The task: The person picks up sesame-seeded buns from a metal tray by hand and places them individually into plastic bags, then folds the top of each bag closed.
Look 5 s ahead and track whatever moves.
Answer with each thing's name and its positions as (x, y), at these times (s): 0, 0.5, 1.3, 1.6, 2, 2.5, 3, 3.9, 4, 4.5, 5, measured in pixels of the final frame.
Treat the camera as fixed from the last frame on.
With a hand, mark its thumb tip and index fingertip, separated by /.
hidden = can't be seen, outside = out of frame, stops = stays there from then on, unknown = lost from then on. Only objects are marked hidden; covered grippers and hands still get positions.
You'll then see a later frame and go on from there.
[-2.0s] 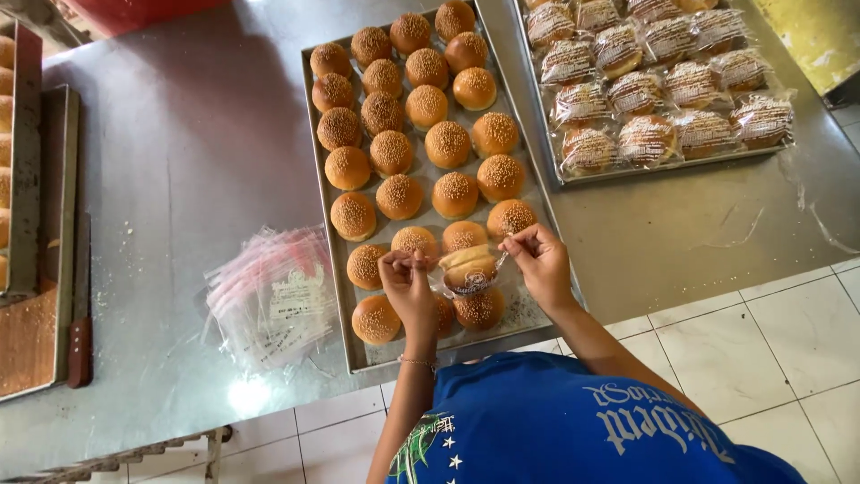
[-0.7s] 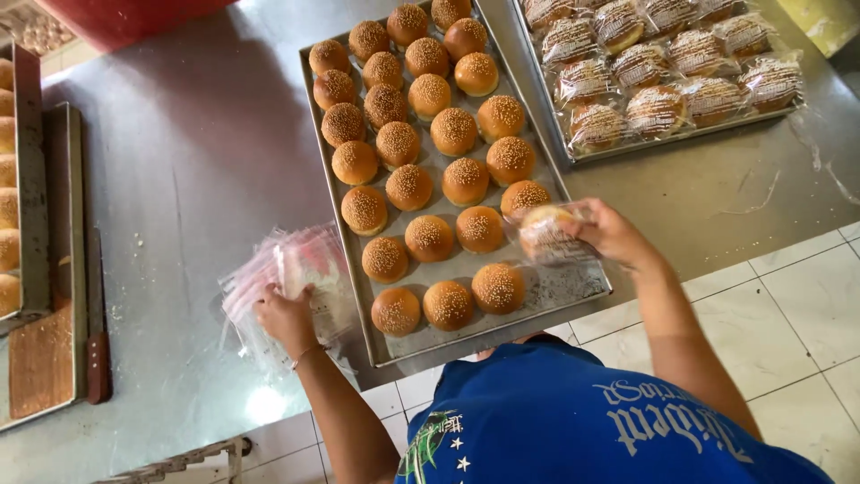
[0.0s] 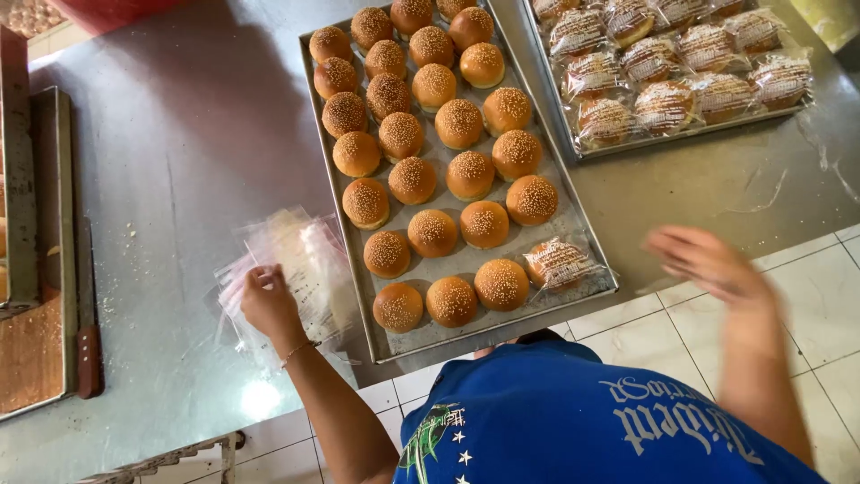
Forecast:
sesame bun: (501, 285) (501, 285) (509, 298) (501, 300) (468, 242) (454, 272) (440, 292) (469, 319) (473, 311) (479, 301) (469, 293)
clear printed plastic bag: (293, 269) (293, 273) (371, 268) (408, 263) (485, 287) (483, 298) (496, 291) (481, 301) (486, 288) (485, 292) (481, 293)
left hand: (276, 267)/(270, 274) (256, 282)/(243, 271) (350, 280)/(351, 280) (400, 271)/(391, 270) (474, 287)/(460, 279) (483, 290)/(471, 276) (494, 275)/(478, 264) (450, 241)/(452, 256) (438, 241)/(449, 252) (493, 269)/(474, 269) (494, 272)/(480, 271)
right hand: (670, 240)/(651, 233) outside/(859, 375) (504, 302)/(513, 277) (524, 322)/(501, 279) (491, 234)/(477, 195) (493, 249)/(475, 218) (467, 254)/(458, 239) (481, 268)/(468, 266) (495, 251)/(490, 255) (489, 267)/(486, 265) (496, 274)/(501, 276)

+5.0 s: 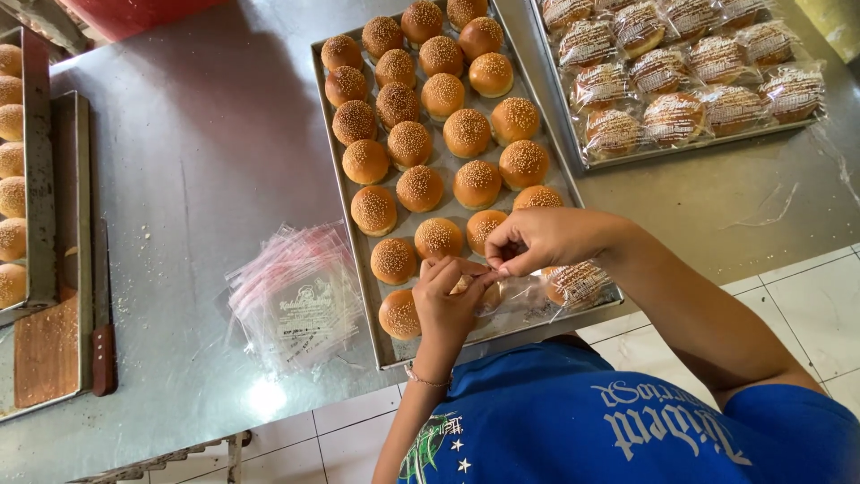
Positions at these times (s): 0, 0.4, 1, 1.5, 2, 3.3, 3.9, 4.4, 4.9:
sesame bun: (481, 293) (476, 275) (494, 303) (456, 279) (466, 269) (462, 283) (520, 272) (522, 305) (522, 305)
clear printed plastic bag: (486, 294) (479, 275) (497, 302) (457, 277) (468, 268) (462, 282) (520, 272) (522, 307) (522, 307)
left hand: (499, 274)/(485, 273) (458, 256)/(450, 268) (493, 264)/(478, 269) (426, 258)/(426, 269) (416, 248)/(416, 266) (430, 264)/(419, 272) (317, 291)/(282, 291) (285, 303)/(264, 317) (267, 297)/(254, 305)
right hand: (501, 276)/(506, 278) (566, 180)/(553, 178) (499, 267)/(496, 266) outside unknown

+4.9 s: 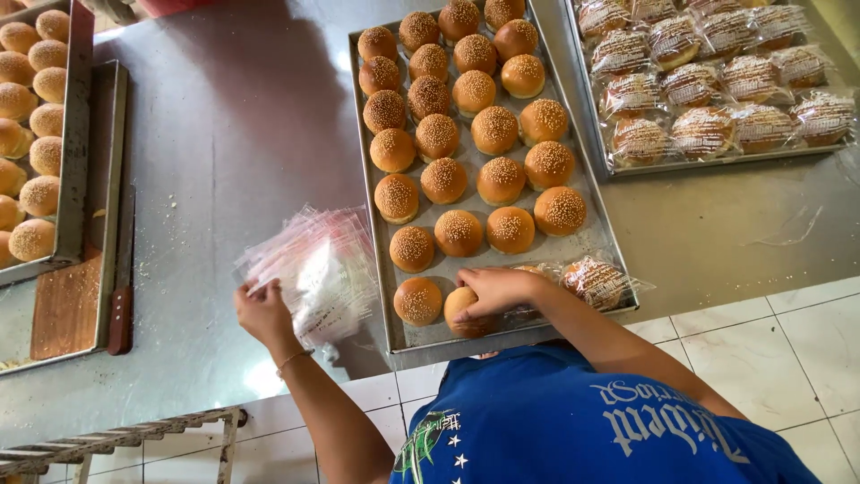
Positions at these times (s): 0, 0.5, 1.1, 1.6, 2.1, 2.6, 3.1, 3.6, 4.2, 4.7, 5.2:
sesame bun: (469, 312) (505, 232) (542, 242) (521, 250) (491, 260) (495, 298) (509, 303) (525, 283) (505, 295) (499, 287) (497, 286)
clear printed plastic bag: (312, 282) (419, 252) (494, 289) (497, 300) (491, 285) (491, 293) (501, 298) (511, 274) (500, 287) (494, 284) (495, 280)
left hand: (276, 280)/(263, 286) (398, 265)/(397, 258) (502, 284)/(484, 274) (509, 283)/(497, 269) (465, 245)/(471, 250) (472, 246)/(479, 251) (482, 243)/(491, 243) (460, 254)/(465, 251) (496, 261)/(488, 257) (497, 267)/(487, 262) (476, 261)/(466, 262)
right hand: (456, 321)/(463, 289) (507, 266)/(478, 214) (550, 222)/(504, 203) (518, 258)/(496, 228) (497, 254)/(480, 232) (488, 274)/(485, 278) (495, 279)/(499, 292) (524, 243)/(521, 246) (522, 233)/(519, 254) (500, 269)/(503, 267) (579, 188)/(580, 195)

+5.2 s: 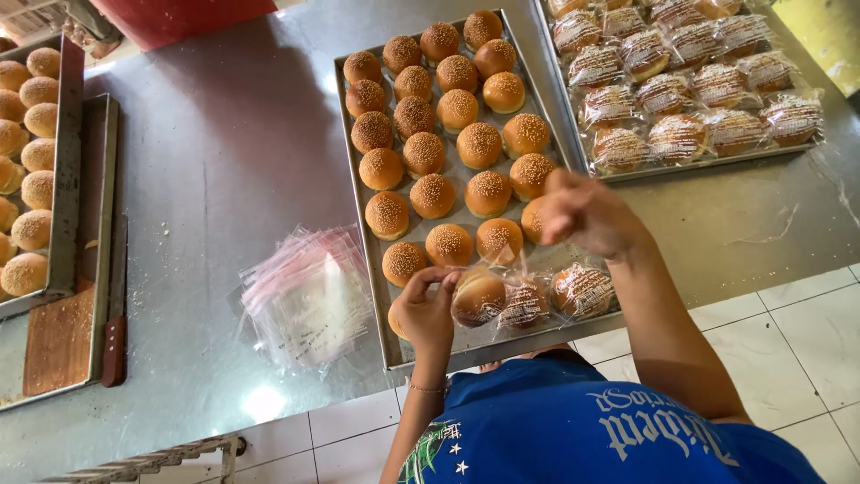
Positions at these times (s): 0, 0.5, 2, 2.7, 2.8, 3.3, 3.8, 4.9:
sesame bun: (478, 297) (496, 295) (477, 276) (496, 263) (495, 265) (492, 267) (467, 299) (438, 323)
clear printed plastic bag: (484, 290) (501, 292) (478, 272) (497, 265) (497, 267) (491, 268) (467, 299) (433, 326)
left hand: (464, 273)/(454, 274) (486, 273)/(475, 275) (449, 261)/(444, 263) (441, 257)/(444, 254) (446, 259)/(448, 253) (443, 257)/(440, 273) (358, 277)/(369, 261) (364, 325)/(361, 323)
right hand: (559, 198)/(561, 204) (488, 275)/(485, 271) (479, 270)/(478, 264) (521, 235)/(506, 239) (528, 242)/(505, 235) (516, 246)/(515, 255) (494, 265)/(499, 266) (409, 322)/(428, 295)

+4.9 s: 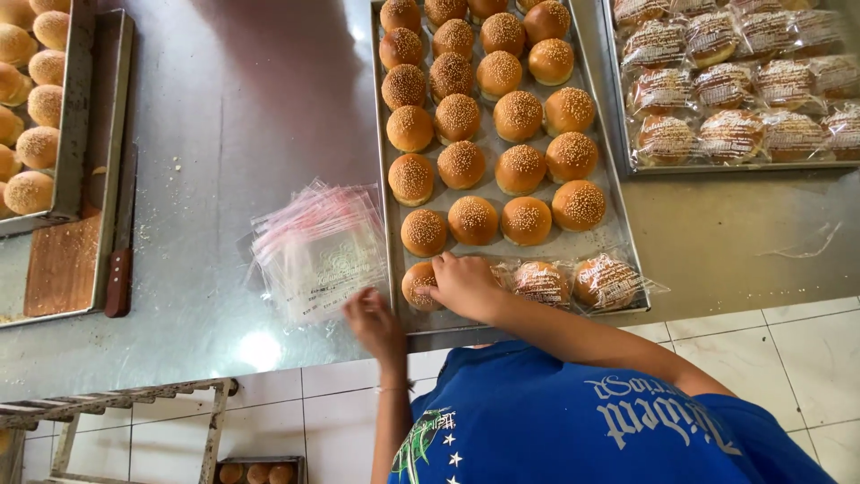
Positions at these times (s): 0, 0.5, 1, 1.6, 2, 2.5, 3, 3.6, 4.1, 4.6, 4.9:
sesame bun: (423, 285) (424, 292) (422, 302) (418, 298) (418, 299) (418, 299) (416, 287) (481, 248) (489, 251) (489, 253) (484, 259)
clear printed plastic bag: hidden (325, 261) (324, 256) (323, 260) (325, 261) (325, 261) (339, 276) (453, 314) (471, 311) (479, 296) (475, 301)
left hand: (376, 291)/(372, 289) (303, 261)/(279, 257) (292, 252)/(280, 250) (322, 241)/(295, 239) (323, 241)/(293, 243) (322, 248)/(286, 252) (347, 274)/(341, 270) (456, 288)/(420, 263) (469, 290)/(440, 235) (450, 254)/(444, 235) (447, 247)/(457, 239)
right hand: (421, 293)/(443, 269) (413, 302)/(431, 273) (415, 323)/(422, 279) (416, 321)/(418, 276) (423, 326)/(415, 276) (423, 325)/(413, 276) (421, 315)/(408, 263) (490, 232)/(460, 226) (493, 242)/(462, 223) (480, 244)/(459, 227) (490, 275)/(470, 236)

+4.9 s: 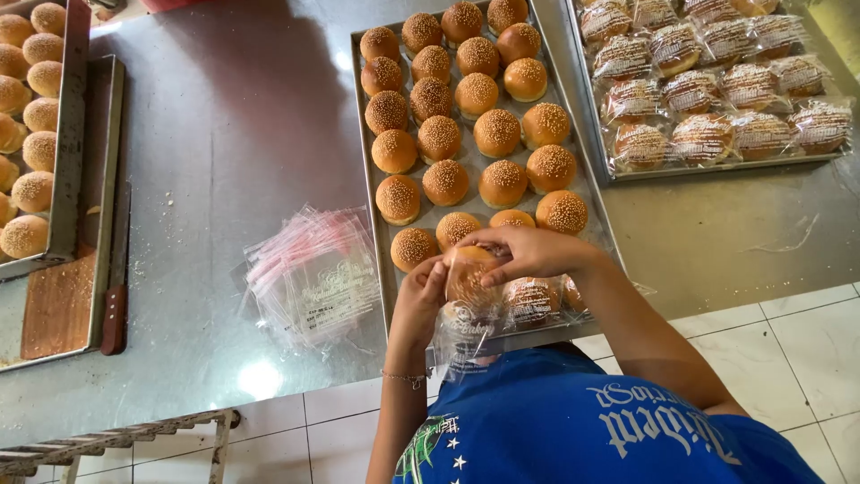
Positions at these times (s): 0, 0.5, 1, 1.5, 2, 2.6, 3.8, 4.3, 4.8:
sesame bun: (472, 274) (462, 256) (468, 267) (459, 253) (472, 259) (482, 247) (493, 287) (495, 275) (481, 275)
clear printed plastic bag: (470, 315) (470, 290) (477, 300) (469, 278) (476, 275) (481, 242) (489, 277) (494, 267) (479, 262)
left hand: (440, 262)/(450, 254) (422, 253)/(439, 253) (432, 251)/(447, 247) (417, 250)/(428, 246) (432, 248)/(457, 246) (446, 253)/(458, 243) (441, 236)/(462, 235) (462, 245)/(467, 248) (440, 240)/(445, 247)
right hand: (482, 288)/(461, 251) (465, 242)/(461, 227) (459, 241)/(457, 233) (479, 227)/(479, 230) (487, 218)/(489, 221) (516, 201)/(513, 207) (491, 234)/(485, 238) (501, 250)/(500, 246) (514, 239)/(514, 250)

